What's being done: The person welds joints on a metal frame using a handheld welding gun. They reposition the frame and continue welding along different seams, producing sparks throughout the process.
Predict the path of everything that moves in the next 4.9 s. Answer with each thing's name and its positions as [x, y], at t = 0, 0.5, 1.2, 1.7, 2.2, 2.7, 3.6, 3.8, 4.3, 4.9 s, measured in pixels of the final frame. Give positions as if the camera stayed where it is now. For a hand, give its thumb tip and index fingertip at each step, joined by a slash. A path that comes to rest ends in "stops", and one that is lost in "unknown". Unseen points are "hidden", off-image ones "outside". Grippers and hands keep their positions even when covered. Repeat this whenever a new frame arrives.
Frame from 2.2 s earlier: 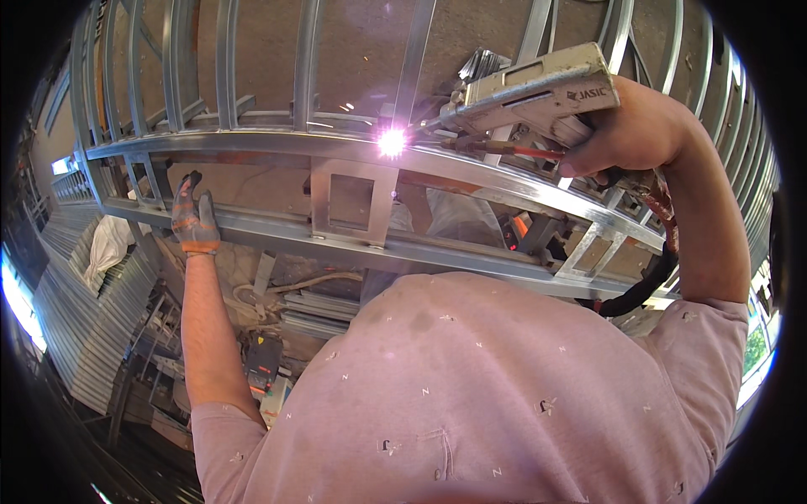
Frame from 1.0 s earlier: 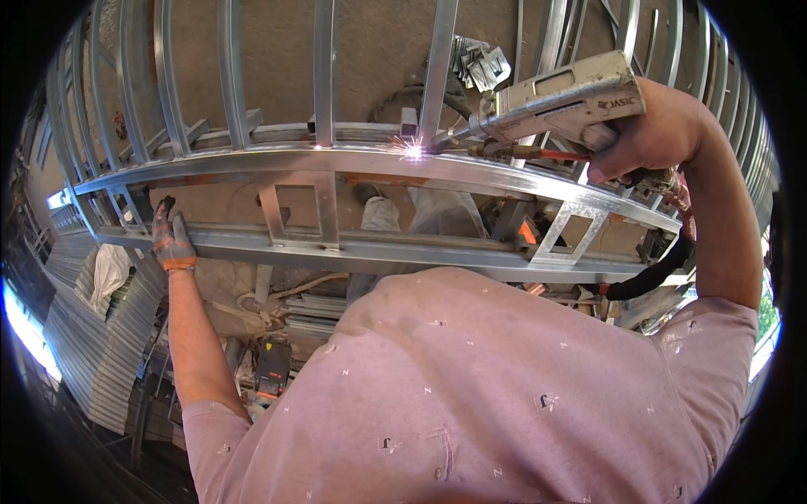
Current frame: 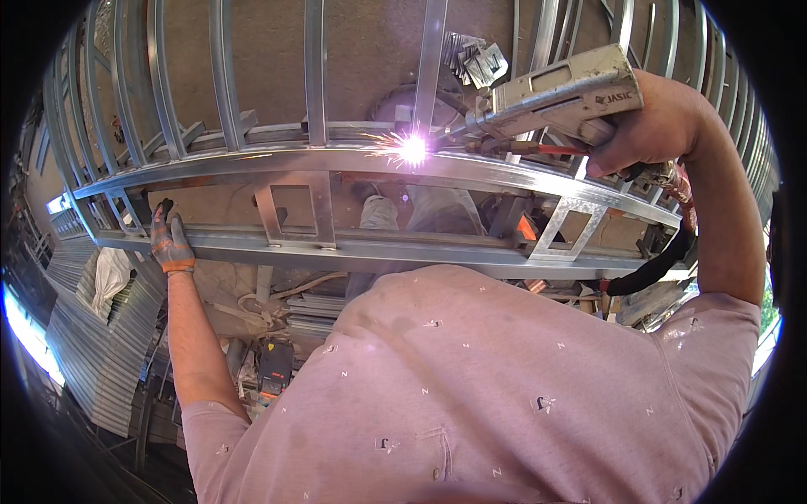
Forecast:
beige JASIC welding gun: [557, 98] [563, 99] [574, 100] [572, 102] [591, 108] [619, 139] [618, 136] [619, 136] [625, 138] [638, 138]
right hand: [599, 176]/[567, 126] [603, 177]/[571, 127] [614, 184]/[582, 131] [611, 183]/[580, 131] [633, 186]/[604, 131] [651, 206]/[630, 160] [649, 199]/[628, 154] [651, 201]/[631, 156] [654, 203]/[634, 159] [663, 204]/[646, 162]

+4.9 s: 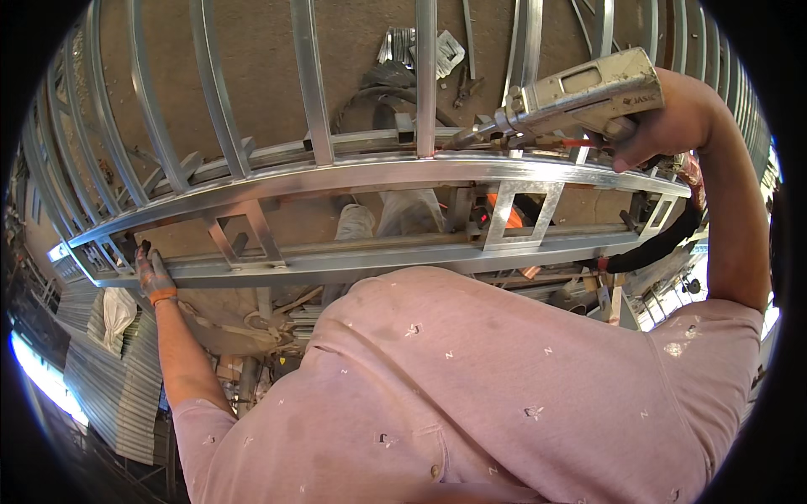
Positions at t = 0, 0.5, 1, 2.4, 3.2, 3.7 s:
beige JASIC welding gun: [580, 97] [564, 96] [560, 99] [565, 100] [685, 128] [600, 402]
left hand: [152, 251]/[142, 243] [151, 252]/[142, 245] [151, 253]/[142, 245] [151, 252]/[141, 244] [154, 243]/[143, 236] [158, 197]/[151, 187]
right hand: [623, 169]/[596, 124] [606, 166]/[576, 120] [602, 166]/[573, 121] [606, 166]/[578, 120] [683, 229]/[672, 162] [567, 409]/[596, 399]

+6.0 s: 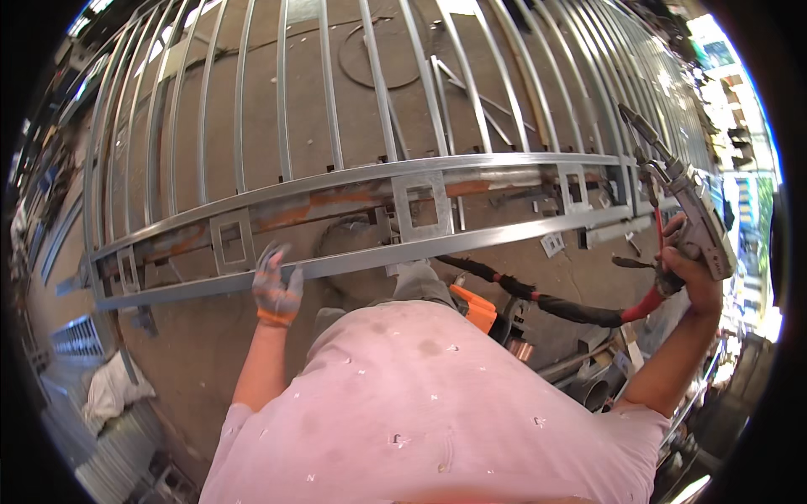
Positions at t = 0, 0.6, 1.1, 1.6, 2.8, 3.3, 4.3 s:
beige JASIC welding gun: [691, 212] [501, 92] [450, 107] [439, 113] [437, 116] [439, 116] [463, 105]
left hand: [295, 267]/[283, 251] [321, 249]/[309, 241] [322, 255]/[312, 245] [323, 257]/[313, 247] stops
right hand: [666, 260]/[671, 230] [541, 122]/[520, 107] [488, 124]/[472, 120] [474, 127]/[459, 128] [472, 128]/[456, 132] [476, 129]/[458, 131] [499, 118]/[482, 117]

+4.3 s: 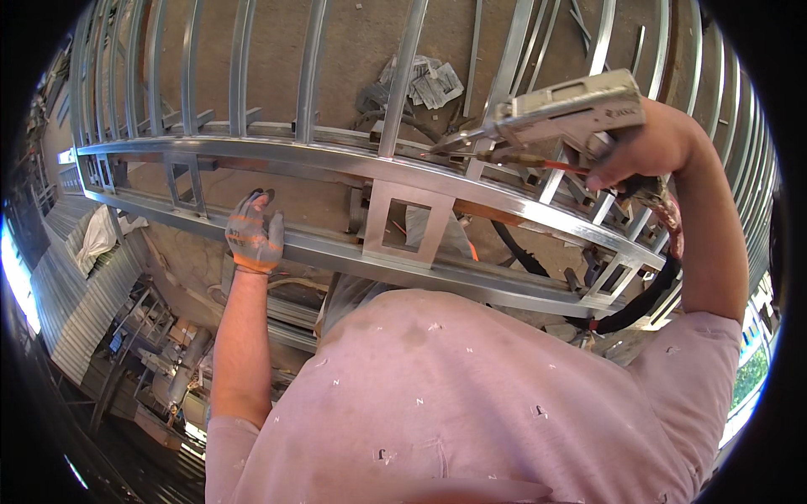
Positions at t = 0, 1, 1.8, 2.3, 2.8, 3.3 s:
beige JASIC welding gun: [561, 113] [585, 143] [579, 142] [586, 147] [590, 150] [601, 159]
right hand: [596, 187]/[575, 153] [611, 210]/[593, 177] [609, 207]/[585, 172] [611, 209]/[592, 175] [617, 214]/[593, 176] [623, 226]/[601, 183]

